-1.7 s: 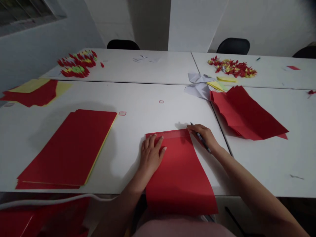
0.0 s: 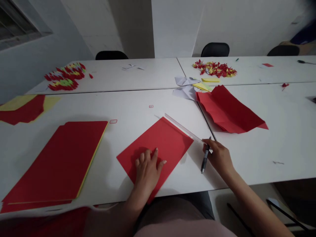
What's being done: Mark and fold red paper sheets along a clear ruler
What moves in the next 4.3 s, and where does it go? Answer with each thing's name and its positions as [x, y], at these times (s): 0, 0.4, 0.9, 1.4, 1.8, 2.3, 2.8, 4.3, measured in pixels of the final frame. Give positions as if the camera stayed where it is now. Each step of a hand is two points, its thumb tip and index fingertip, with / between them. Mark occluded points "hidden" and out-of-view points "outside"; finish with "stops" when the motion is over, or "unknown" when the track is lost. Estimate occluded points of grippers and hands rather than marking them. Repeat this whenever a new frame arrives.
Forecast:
red paper sheet: [154, 155] [163, 162] [169, 174] [169, 173] [169, 172] [169, 172] hidden [168, 173]
clear plastic ruler: [188, 132] [183, 137] [176, 141] [177, 138] stops
black pen: [206, 156] [202, 157] [195, 152] [194, 150] stops
left hand: [162, 160]/[157, 149] [161, 149]/[161, 141] [163, 158]/[161, 156] [162, 148]/[163, 139] stops
right hand: [207, 146]/[202, 142] [205, 147]/[195, 142] [193, 143]/[185, 141] [193, 142]/[186, 140] stops

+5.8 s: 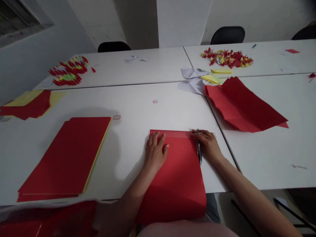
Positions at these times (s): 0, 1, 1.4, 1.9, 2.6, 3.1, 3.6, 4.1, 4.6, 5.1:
red paper sheet: [173, 170] [172, 171] [173, 171] [173, 172] [172, 171] [153, 171] [152, 170] [152, 168] stops
black pen: [199, 147] [177, 118] [176, 119] [176, 119] [197, 146] [195, 148] [196, 146] stops
left hand: [166, 145]/[164, 135] [166, 145]/[165, 135] [166, 145]/[164, 135] [166, 145]/[165, 135] [166, 145]/[168, 135] [148, 146]/[151, 138] [166, 141]/[165, 136] [168, 142]/[169, 135] stops
right hand: [198, 139]/[191, 135] [166, 123]/[172, 125] [167, 124]/[172, 126] [167, 124]/[172, 127] [187, 139]/[180, 136] [188, 139]/[180, 138] [189, 136]/[182, 135] [190, 134]/[185, 132] stops

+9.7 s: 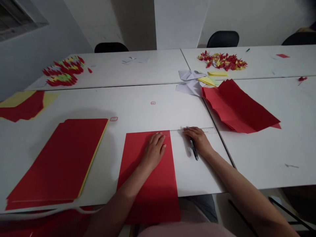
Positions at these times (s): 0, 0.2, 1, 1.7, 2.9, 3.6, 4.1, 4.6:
black pen: [193, 145] [193, 145] [198, 140] [161, 120] [160, 120] [163, 117] [195, 146] [193, 148]
left hand: [164, 145]/[166, 137] [164, 145]/[166, 137] [164, 145]/[166, 137] [164, 145]/[167, 137] [164, 145]/[167, 137] [164, 145]/[167, 137] [165, 147]/[168, 142] [139, 149]/[144, 146]
right hand: [188, 135]/[182, 134] [188, 135]/[182, 134] [186, 132]/[182, 130] [152, 126]/[158, 128] [152, 126]/[157, 128] [152, 123]/[157, 125] [185, 139]/[180, 137] [186, 139]/[179, 136]

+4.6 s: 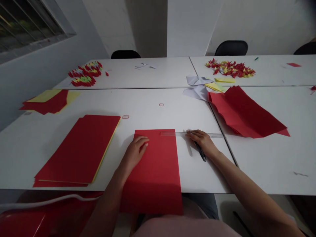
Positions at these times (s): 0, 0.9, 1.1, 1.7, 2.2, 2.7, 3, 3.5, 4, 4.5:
red paper sheet: [153, 167] [156, 144] [155, 144] [151, 146] [184, 164] [182, 166] [179, 166] stops
clear plastic ruler: [192, 135] [199, 120] [206, 119] [204, 128] [176, 137] [183, 142] [180, 142] [175, 142] stops
black pen: [198, 147] [221, 143] [235, 145] [231, 153] [194, 152] [188, 158] [185, 158] stops
left hand: [147, 144]/[152, 142] [150, 136]/[154, 133] [163, 143]/[168, 141] [147, 149]/[151, 145] [180, 168]/[180, 158] [167, 163]/[167, 158] [171, 158]/[168, 147] [167, 156]/[161, 146] stops
right hand: [191, 138]/[185, 136] [211, 131]/[208, 125] [219, 130]/[217, 125] [215, 138]/[212, 132] [197, 142]/[184, 138] [185, 146]/[177, 145] [182, 146]/[174, 145] stops

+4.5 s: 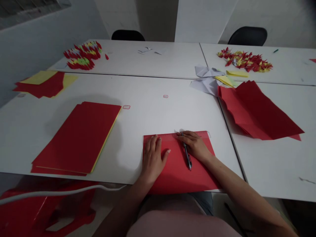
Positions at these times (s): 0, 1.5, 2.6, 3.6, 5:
black pen: [187, 152] [186, 152] [187, 152] [170, 122] [170, 122]
right hand: [184, 141]/[176, 138] [184, 141]/[176, 138] [184, 141]/[176, 138] [157, 127]/[164, 130] [159, 127]/[166, 131]

